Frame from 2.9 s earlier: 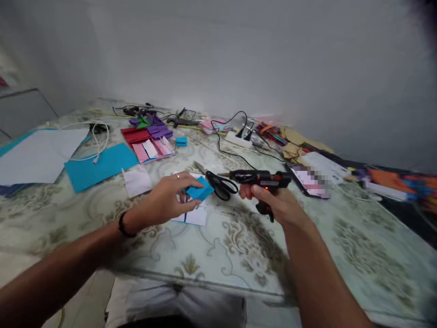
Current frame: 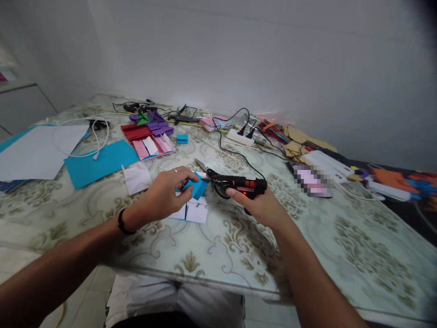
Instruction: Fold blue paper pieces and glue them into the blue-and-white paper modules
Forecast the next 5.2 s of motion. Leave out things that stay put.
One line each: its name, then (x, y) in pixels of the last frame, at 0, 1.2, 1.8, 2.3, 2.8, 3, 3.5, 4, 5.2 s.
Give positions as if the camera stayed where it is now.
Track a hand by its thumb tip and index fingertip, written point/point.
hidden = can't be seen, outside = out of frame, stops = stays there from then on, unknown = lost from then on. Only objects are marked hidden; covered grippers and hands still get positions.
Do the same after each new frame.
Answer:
black hot glue gun: (244, 185) (265, 167) (258, 183) (260, 186) stops
small folded blue paper piece: (198, 186) (197, 184) (198, 185) (202, 189) (205, 191) (206, 191) (206, 191) (206, 194) (204, 196)
left hand: (191, 188)/(198, 185) (189, 185)/(197, 182) (188, 185)/(198, 185) (191, 188)/(202, 187) (195, 192)/(210, 190) (197, 193)/(211, 191) (196, 192)/(209, 183) (200, 189)/(209, 186) (202, 197)/(209, 184)
right hand: (223, 190)/(231, 198) (248, 168)/(245, 177) (260, 192)/(255, 183) (231, 179)/(223, 171) (214, 190)/(207, 182) (212, 190)/(207, 183) (211, 194)/(209, 186) (211, 196)/(210, 187) (206, 202)/(204, 192)

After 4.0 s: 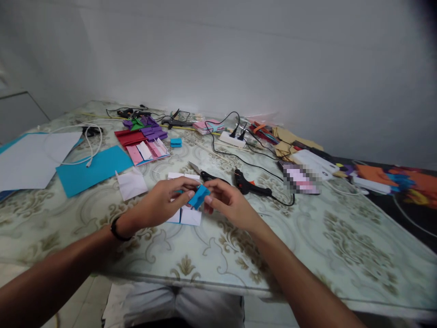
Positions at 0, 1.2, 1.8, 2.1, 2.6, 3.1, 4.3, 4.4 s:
small folded blue paper piece: (199, 197) (197, 199) (196, 202) (193, 205) (191, 212) stops
left hand: (193, 192)/(202, 188) (196, 199)/(202, 187) (195, 203)/(201, 188) (189, 200)/(196, 200) (188, 209)/(193, 211) (184, 210)/(192, 212) (185, 208)/(184, 211) (185, 208)/(183, 212)
right hand: (204, 198)/(203, 190) (198, 205)/(198, 195) (197, 201)/(200, 202) (199, 202)/(201, 205) (198, 212)/(196, 210) (198, 210)/(197, 212) (193, 211)/(192, 212) (192, 209)/(193, 211)

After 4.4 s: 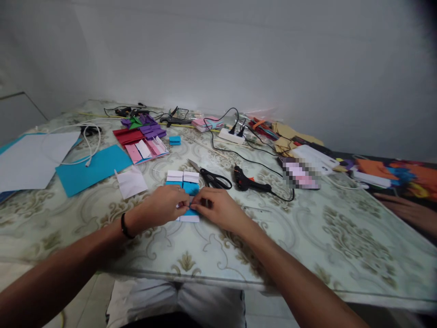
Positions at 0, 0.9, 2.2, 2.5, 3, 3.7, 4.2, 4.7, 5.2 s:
small folded blue paper piece: (190, 209) (191, 208) (216, 176) (217, 178) (214, 179) (213, 180) (209, 183) (191, 190) (185, 188)
left hand: (184, 205)/(183, 209) (185, 205)/(184, 211) (161, 156)/(164, 158) (166, 162)/(169, 163) (172, 188)/(160, 192) (152, 161)/(153, 167) (164, 161)/(162, 170) (196, 203)/(197, 176) (189, 196)/(191, 183)
right hand: (192, 206)/(193, 208) (193, 207)/(191, 210) (218, 176)/(219, 177) (219, 176)/(219, 178) (216, 178)/(216, 179) (215, 179)/(216, 180) (213, 183)/(213, 181) (199, 188)/(197, 189) (193, 189)/(189, 190)

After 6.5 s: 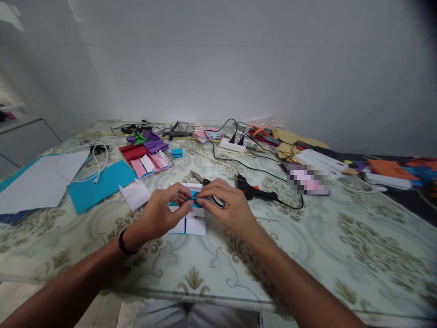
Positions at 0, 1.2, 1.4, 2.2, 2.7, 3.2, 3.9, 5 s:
small folded blue paper piece: (195, 199) (198, 205) (199, 208) (198, 203) (202, 211) (198, 213) (198, 209) (195, 205)
left hand: (191, 202)/(191, 200) (192, 206)/(192, 211) (194, 208)/(196, 211) (190, 204)/(189, 209) (193, 212)/(193, 216) (190, 210)/(186, 215) (194, 208)/(195, 211) (190, 206)/(190, 207)
right hand: (198, 198)/(196, 201) (201, 205)/(203, 208) (200, 208)/(201, 211) (208, 202)/(207, 200) (201, 211)/(202, 213) (206, 207)/(202, 210) (202, 207)/(202, 209) (198, 206)/(198, 206)

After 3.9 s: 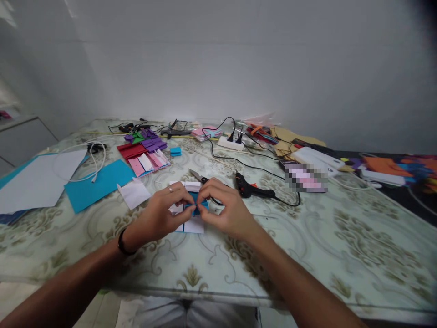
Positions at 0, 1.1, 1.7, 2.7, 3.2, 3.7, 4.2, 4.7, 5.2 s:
small folded blue paper piece: (196, 207) (193, 204) (193, 197) (192, 197) (191, 192) (199, 194) (193, 197) (193, 198) (198, 205)
left hand: (192, 206)/(193, 209) (189, 204)/(189, 206) (185, 197)/(186, 199) (188, 198)/(190, 199) (185, 191)/(182, 190) (190, 200)/(192, 197) (189, 199)/(192, 200) (189, 201)/(192, 204) (193, 209)/(196, 209)
right hand: (200, 205)/(200, 207) (196, 205)/(196, 204) (197, 197)/(197, 197) (193, 204)/(193, 199) (194, 202)/(193, 186) (201, 192)/(203, 182) (196, 199)/(197, 194) (196, 198)/(196, 198) (199, 203)/(200, 206)

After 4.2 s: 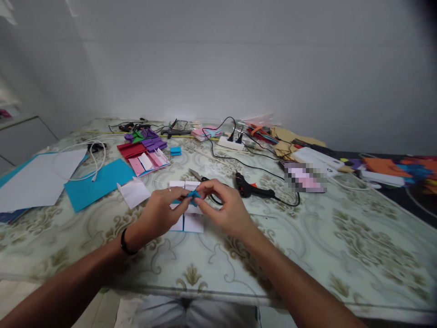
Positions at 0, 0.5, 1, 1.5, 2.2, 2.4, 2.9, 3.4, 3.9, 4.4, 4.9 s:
small folded blue paper piece: (193, 196) (193, 197) (198, 204) (198, 206) (190, 194) stops
left hand: (190, 199)/(192, 200) (189, 201)/(192, 203) (193, 208)/(196, 209) (190, 208)/(189, 214) (181, 196)/(179, 204) (181, 195)/(181, 203) (192, 202)/(187, 202) (185, 200)/(180, 207) (184, 200)/(178, 205) (181, 200)/(174, 204) (187, 200)/(189, 185)
right hand: (196, 199)/(197, 193) (196, 197)/(196, 198) (199, 202)/(201, 205) (198, 204)/(199, 207) (197, 197)/(196, 197) (198, 193)/(195, 195) (198, 198)/(198, 199) (194, 200)/(194, 199) (193, 201)/(199, 207) stops

